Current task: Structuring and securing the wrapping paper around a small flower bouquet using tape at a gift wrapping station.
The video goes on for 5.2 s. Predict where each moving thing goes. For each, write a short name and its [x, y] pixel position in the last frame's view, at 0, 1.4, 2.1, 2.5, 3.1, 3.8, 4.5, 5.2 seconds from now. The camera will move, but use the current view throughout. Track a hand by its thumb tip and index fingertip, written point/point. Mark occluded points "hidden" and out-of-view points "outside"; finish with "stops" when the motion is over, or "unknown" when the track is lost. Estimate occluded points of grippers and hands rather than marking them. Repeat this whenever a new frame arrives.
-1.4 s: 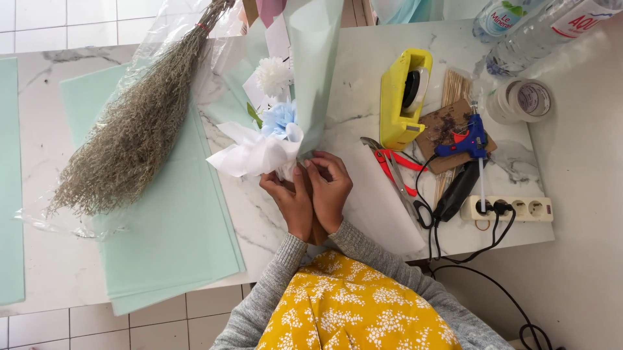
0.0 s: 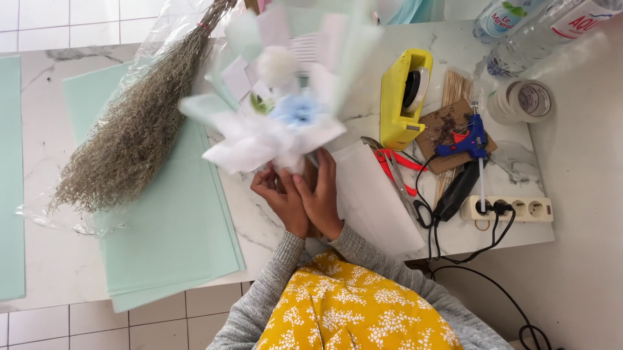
wrapped flower bouquet with cardboard base: [287, 122] [312, 113] [320, 114] [320, 112] [324, 111] [312, 126] [301, 134] [298, 133]
left hand: [284, 169]/[267, 172] [298, 155]/[269, 151] [286, 151]/[280, 153] [286, 144]/[282, 151] [296, 147]/[292, 154] [296, 177]/[289, 161] [270, 170]/[270, 169] [291, 170]/[280, 168]
right hand: [297, 174]/[317, 146] [300, 184]/[324, 151] [308, 177]/[315, 151] [312, 176]/[316, 150] [320, 179]/[320, 153] [297, 199]/[306, 176] [300, 205]/[327, 166] [302, 193]/[324, 167]

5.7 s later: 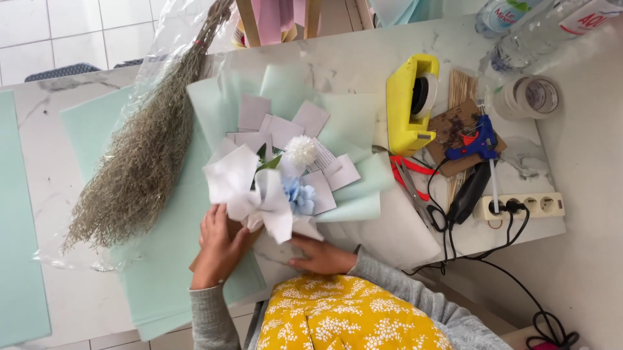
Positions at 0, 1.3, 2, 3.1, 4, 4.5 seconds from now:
wrapped flower bouquet with cardboard base: [273, 180] [272, 173] [330, 163] [326, 162] [304, 111] [333, 103]
left hand: [247, 229]/[226, 205] [285, 219]/[237, 211] [261, 203]/[243, 201] [219, 182]/[188, 176] [309, 197]/[296, 174] [225, 229]/[195, 199]
right hand: [290, 263]/[281, 240] [299, 238]/[301, 205] [358, 223]/[367, 191] [349, 202]/[357, 185] [312, 181]/[329, 153] [364, 167]/[380, 141]

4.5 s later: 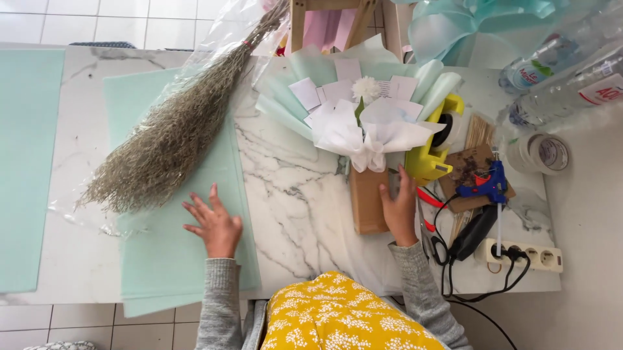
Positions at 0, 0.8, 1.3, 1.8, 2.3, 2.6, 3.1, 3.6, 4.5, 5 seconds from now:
small mint green wrapping paper sheet: hidden [185, 228] [260, 201] [261, 204] [266, 202] [269, 198] [266, 203] [271, 201] [270, 209] [288, 202]
left hand: [234, 221]/[213, 186] [203, 210]/[207, 176] [281, 231]/[294, 221] [288, 232]/[293, 220] [300, 215]/[297, 208] [302, 207]/[299, 201] [246, 270]/[252, 260] [324, 200]/[321, 198] [307, 201]/[301, 199] [280, 196]/[288, 194]
right hand: [382, 185]/[401, 165] [304, 222]/[301, 209] [314, 206]/[316, 198] [317, 203]/[320, 200] [317, 203]/[324, 193] [320, 200]/[326, 193] [318, 201]/[323, 196] [322, 202]/[325, 198] [303, 218]/[305, 206] [327, 203]/[326, 194]

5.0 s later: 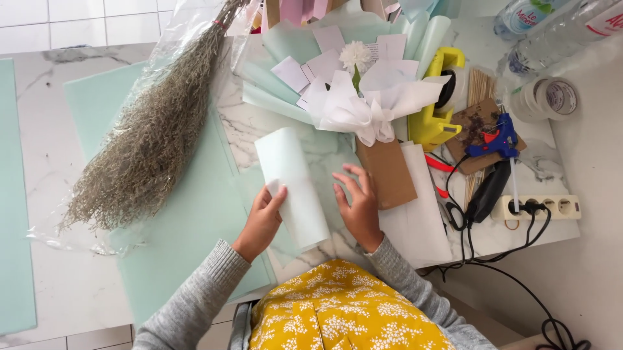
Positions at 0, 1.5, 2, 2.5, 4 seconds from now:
small mint green wrapping paper sheet: [294, 190] [302, 191] [307, 191] [303, 188] [302, 183]
left hand: [285, 184]/[293, 181] [289, 203]/[289, 190] [311, 210]/[298, 176] [307, 205]/[294, 167] [308, 203]/[297, 163]
right hand: [336, 185]/[334, 175] [321, 205]/[316, 197] [327, 210]/[321, 205] [307, 206]/[310, 180] [328, 202]/[333, 174]

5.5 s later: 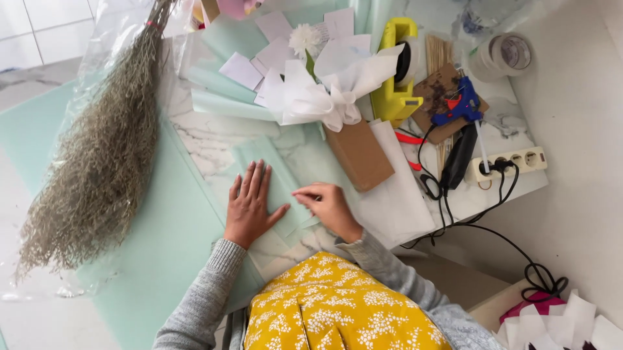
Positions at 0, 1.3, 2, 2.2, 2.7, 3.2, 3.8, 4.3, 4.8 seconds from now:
small mint green wrapping paper sheet: [277, 183] [286, 187] [287, 177] [287, 176] [288, 174] [288, 176] [289, 177] [287, 179] [294, 173]
left hand: [290, 206]/[270, 168] [291, 210]/[279, 175] [296, 200]/[278, 171] [293, 199]/[278, 171] [293, 215]/[281, 168] [289, 218]/[281, 170] [291, 224]/[280, 169] [296, 230]/[280, 171] [305, 198]/[298, 184]
right hand: [297, 197]/[294, 192] [324, 180]/[332, 178] [411, 101]/[410, 104] [407, 111]/[407, 112] [299, 196]/[296, 192] [280, 203]/[276, 198] [281, 208]/[292, 195] [292, 204]/[300, 183] [297, 230]/[303, 218]

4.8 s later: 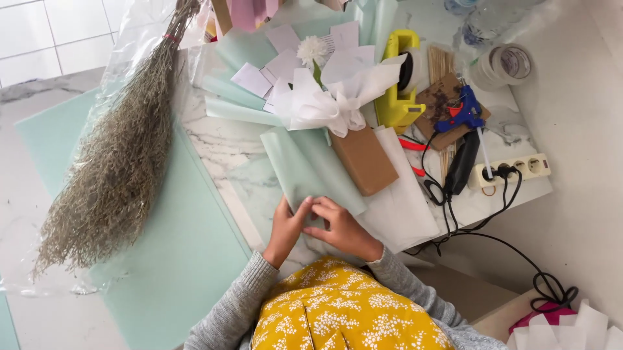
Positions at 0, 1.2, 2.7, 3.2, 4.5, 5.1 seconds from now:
wrapped flower bouquet with cardboard base: [321, 87] [282, 120] [280, 126] [280, 121] [275, 127] [275, 127]
small mint green wrapping paper sheet: [300, 175] [246, 181] [347, 127] [342, 124] [345, 130] [365, 138]
left hand: [310, 200]/[304, 186] [263, 209]/[269, 203] [335, 172]/[321, 146] [320, 167]/[313, 146] [315, 179]/[324, 168] [324, 182]/[316, 171]
right hand: [302, 230]/[308, 218] [287, 190]/[295, 171] [320, 161]/[321, 157] [312, 158]/[311, 149] [332, 173]/[331, 177] [337, 180]/[339, 174]

